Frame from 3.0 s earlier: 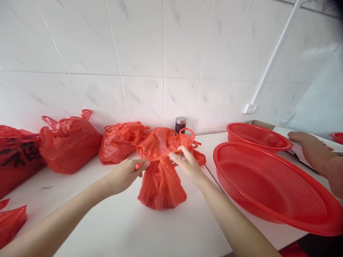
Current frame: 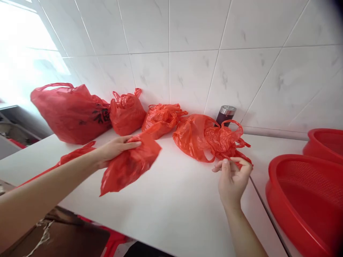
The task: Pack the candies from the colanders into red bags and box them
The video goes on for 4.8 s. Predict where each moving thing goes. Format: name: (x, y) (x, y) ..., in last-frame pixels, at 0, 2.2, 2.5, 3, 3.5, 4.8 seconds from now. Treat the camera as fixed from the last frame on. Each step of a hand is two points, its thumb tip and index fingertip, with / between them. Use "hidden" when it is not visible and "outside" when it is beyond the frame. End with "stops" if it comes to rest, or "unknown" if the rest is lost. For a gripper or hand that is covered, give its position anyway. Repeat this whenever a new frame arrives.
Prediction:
red plastic bag: (130, 164) hidden hidden hidden hidden (109, 151)
red plastic bag: (228, 143) (228, 143) (228, 143) (226, 142) (196, 125) (220, 170)
red plastic colander: (311, 207) outside outside outside stops
red plastic colander: (328, 144) hidden (326, 118) (318, 100) (292, 192) (287, 172)
handful of red wrapped candies: hidden hidden (311, 124) (290, 103) (274, 199) (266, 176)
red and gold candy packets: hidden hidden hidden outside (318, 209) (296, 196)
left hand: (144, 145)/(147, 145) (295, 204)/(285, 210) (294, 203)/(290, 207) (263, 167)/(261, 155) (197, 120)/(197, 121) (180, 100)/(175, 94)

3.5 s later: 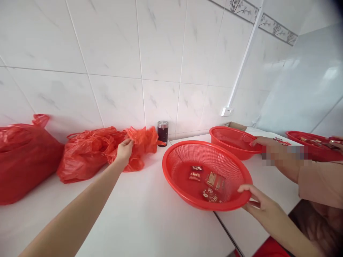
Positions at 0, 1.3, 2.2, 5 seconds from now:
red plastic bag: (139, 145) (162, 185) (156, 195) hidden
red plastic bag: hidden (122, 128) (152, 153) (152, 153)
red plastic colander: (206, 175) (198, 165) stops
handful of red wrapped candies: (203, 184) (192, 172) stops
red and gold candy packets: (215, 181) (207, 178) stops
left hand: (136, 142)/(137, 142) (106, 128)/(101, 122) (107, 171)/(106, 168) unknown
right hand: (239, 197)/(240, 191) (166, 190)/(166, 196) (204, 201)/(201, 205) (199, 187)/(188, 161)

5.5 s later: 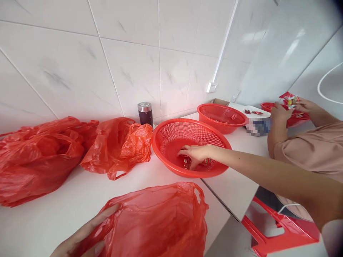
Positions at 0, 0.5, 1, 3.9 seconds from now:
red plastic bag: hidden (153, 224) (148, 236) hidden
handful of red wrapped candies: (188, 160) (173, 145) (143, 215) hidden
right hand: (191, 171)/(179, 157) (173, 152)/(170, 145) (179, 155)/(174, 145) unknown

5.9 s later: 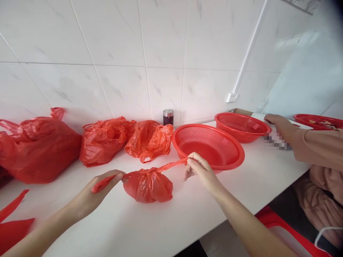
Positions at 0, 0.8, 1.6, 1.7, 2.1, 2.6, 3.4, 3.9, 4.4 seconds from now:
red plastic bag: (148, 186) (149, 183) (147, 179) (145, 177) (149, 182) (149, 182) (136, 188) (126, 211) outside
left hand: (122, 176)/(127, 177) (142, 164)/(147, 163) (140, 160)/(142, 163) (137, 162)/(139, 162) (135, 174)/(143, 168) (137, 173)/(143, 169) (117, 157)/(116, 154) (125, 190)/(127, 193) outside
right hand: (186, 161)/(188, 168) (160, 175)/(159, 170) (161, 169)/(166, 168) (161, 168)/(167, 168) (162, 174)/(165, 173) (160, 175)/(168, 175) (161, 181)/(166, 194) (165, 169)/(165, 175) (157, 178)/(159, 182)

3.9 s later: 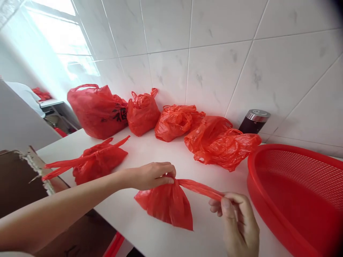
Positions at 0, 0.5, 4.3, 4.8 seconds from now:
red plastic bag: (166, 203) (99, 172) hidden hidden
red plastic colander: hidden hidden (303, 193) (335, 210)
handful of red and white candies: hidden hidden (297, 207) (314, 223)
left hand: (172, 181)/(173, 184) (114, 156)/(112, 150) unknown
right hand: (225, 198)/(221, 202) (207, 196)/(207, 199) outside outside/(260, 238)

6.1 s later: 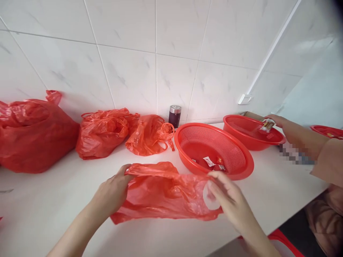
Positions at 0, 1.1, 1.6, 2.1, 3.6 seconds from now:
red plastic bag: (166, 194) (178, 217) (185, 225) (197, 237) (184, 210)
handful of red and white candies: (209, 161) (198, 162) (196, 153) (160, 184) (168, 198)
small red wrapped candies: (221, 168) (221, 168) (221, 168) (221, 168) (211, 167)
left hand: (121, 182)/(134, 177) (137, 212)/(145, 187) unknown
right hand: (209, 184)/(208, 184) (198, 168)/(194, 152) (202, 160)/(196, 155) (163, 198)/(146, 189) (214, 174)/(211, 173)

